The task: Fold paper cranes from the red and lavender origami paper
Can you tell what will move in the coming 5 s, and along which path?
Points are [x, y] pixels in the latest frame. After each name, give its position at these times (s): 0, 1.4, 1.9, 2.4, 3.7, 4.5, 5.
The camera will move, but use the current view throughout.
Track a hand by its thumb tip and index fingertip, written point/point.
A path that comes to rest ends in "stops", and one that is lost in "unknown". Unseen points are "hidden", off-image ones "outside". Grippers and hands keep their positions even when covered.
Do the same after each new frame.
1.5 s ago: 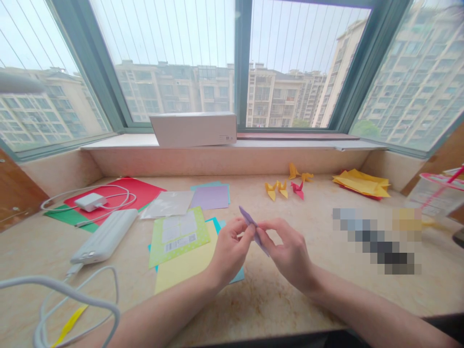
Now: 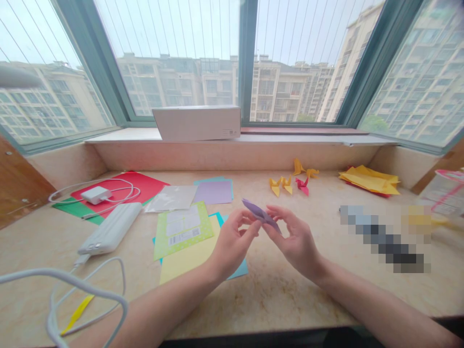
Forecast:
folded lavender origami paper: [261, 215] [265, 220] [267, 228] [271, 220] [259, 222] [270, 251] [271, 251]
left hand: [263, 221]/[260, 222] [250, 214]/[255, 216] [263, 232]/[265, 236] [268, 229]/[264, 231] [260, 217]/[263, 216] [261, 244]/[263, 237] [258, 250]/[257, 258]
right hand: [267, 226]/[266, 211] [281, 221]/[273, 221] [280, 227]/[273, 228] [274, 224]/[281, 199] [270, 222]/[265, 215] [264, 245]/[259, 247] [280, 248]/[277, 254]

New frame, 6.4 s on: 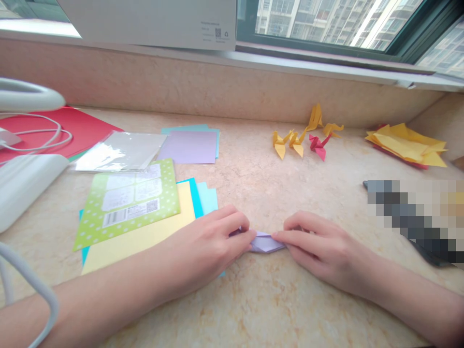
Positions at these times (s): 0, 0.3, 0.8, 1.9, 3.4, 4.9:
folded lavender origami paper: [263, 243] [264, 243] [261, 241] [258, 240] [253, 240] [239, 240]
left hand: [245, 243]/[253, 248] [245, 244]/[258, 245] [251, 247]/[251, 245] [251, 248]/[245, 248] [240, 244]/[237, 245] [219, 239]/[221, 243]
right hand: [291, 245]/[271, 243] [291, 248]/[275, 250] [288, 245]/[267, 243] [261, 231]/[262, 240] [269, 253]/[245, 248] [250, 233]/[250, 244]

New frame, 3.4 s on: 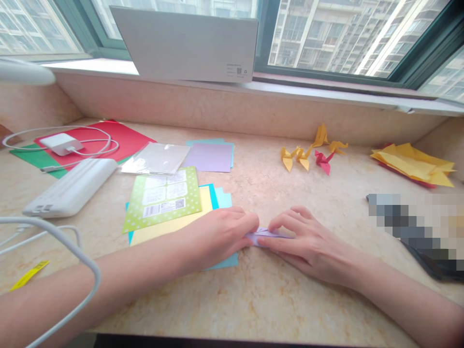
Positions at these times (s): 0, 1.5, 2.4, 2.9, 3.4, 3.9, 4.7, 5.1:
folded lavender origami paper: [262, 237] [250, 237] [249, 225] [243, 221] [243, 221] [244, 223] [248, 215] [249, 216]
left hand: [251, 239]/[249, 240] [234, 233]/[235, 238] [246, 229]/[242, 220] [231, 223]/[239, 219] [226, 220]/[226, 229] [229, 228]/[236, 223] [241, 217]/[237, 218] [241, 213]/[238, 221]
right hand: [276, 249]/[256, 243] [260, 232]/[259, 241] [251, 223]/[253, 223] [251, 220]/[253, 226] [256, 230]/[253, 235] [261, 232]/[249, 238] [261, 212]/[257, 210] [260, 215]/[255, 207]

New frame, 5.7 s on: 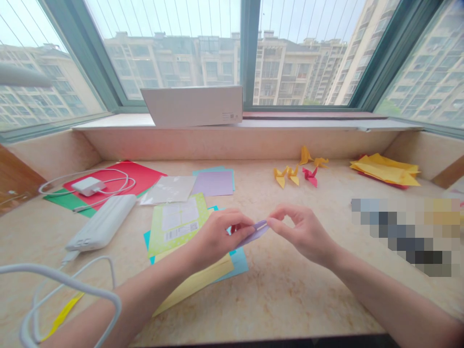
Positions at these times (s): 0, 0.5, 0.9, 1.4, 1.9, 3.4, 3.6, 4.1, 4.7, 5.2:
folded lavender origami paper: [256, 231] [256, 230] [254, 233] [254, 236] [263, 237] [262, 220] [263, 220] [265, 220] [264, 222] [265, 225]
left hand: [252, 230]/[255, 236] [258, 229]/[256, 240] [255, 229]/[259, 239] [258, 221]/[252, 222] [263, 231]/[259, 232] [245, 217]/[244, 213] [245, 216]/[244, 217] [252, 220]/[256, 220] [252, 221]/[258, 220] [255, 225]/[261, 224]
right hand: [269, 222]/[270, 229] [265, 224]/[263, 223] [263, 222]/[264, 226] [259, 220]/[258, 219] [259, 220]/[259, 217] [270, 216]/[266, 219] [272, 214]/[270, 210] [276, 216]/[274, 209] [276, 219]/[274, 213] [276, 223]/[273, 222]

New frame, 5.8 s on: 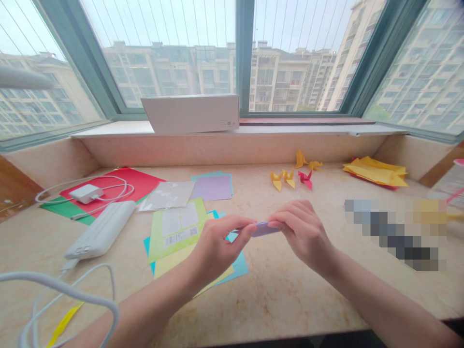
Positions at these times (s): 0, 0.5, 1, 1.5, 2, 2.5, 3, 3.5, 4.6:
folded lavender origami paper: [263, 228] [262, 230] [261, 222] [258, 220] [252, 221] [253, 224] [253, 223] [255, 225] [253, 227]
left hand: [254, 228]/[258, 229] [254, 228]/[258, 229] [250, 226]/[252, 220] [244, 217]/[247, 214] [253, 218]/[236, 198] [254, 222]/[241, 203] [253, 218]/[247, 215] [252, 218]/[248, 213] [258, 226]/[247, 220]
right hand: [272, 223]/[271, 226] [270, 225]/[271, 229] [274, 217]/[273, 220] [271, 222]/[269, 220] [264, 234]/[254, 223] [261, 228]/[257, 221] [259, 228]/[260, 219] [261, 228]/[258, 221] [258, 236]/[258, 226]

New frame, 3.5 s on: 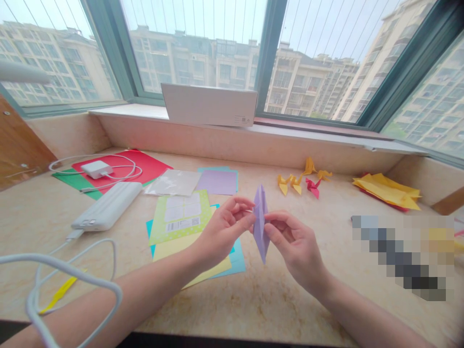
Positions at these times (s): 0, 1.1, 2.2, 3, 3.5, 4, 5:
folded lavender origami paper: [260, 224] [259, 226] [263, 226] [258, 226] [264, 229] [267, 229] [269, 248]
left hand: [260, 216]/[256, 211] [264, 225]/[254, 217] [261, 225]/[254, 220] [255, 220]/[255, 214] [259, 227]/[270, 222] [261, 227]/[272, 223] [258, 244]/[254, 238]
right hand: [266, 228]/[264, 221] [262, 235]/[263, 225] [260, 231]/[266, 226] [264, 229]/[263, 218] [270, 225]/[266, 220] [273, 216]/[269, 213] [264, 240]/[261, 237]

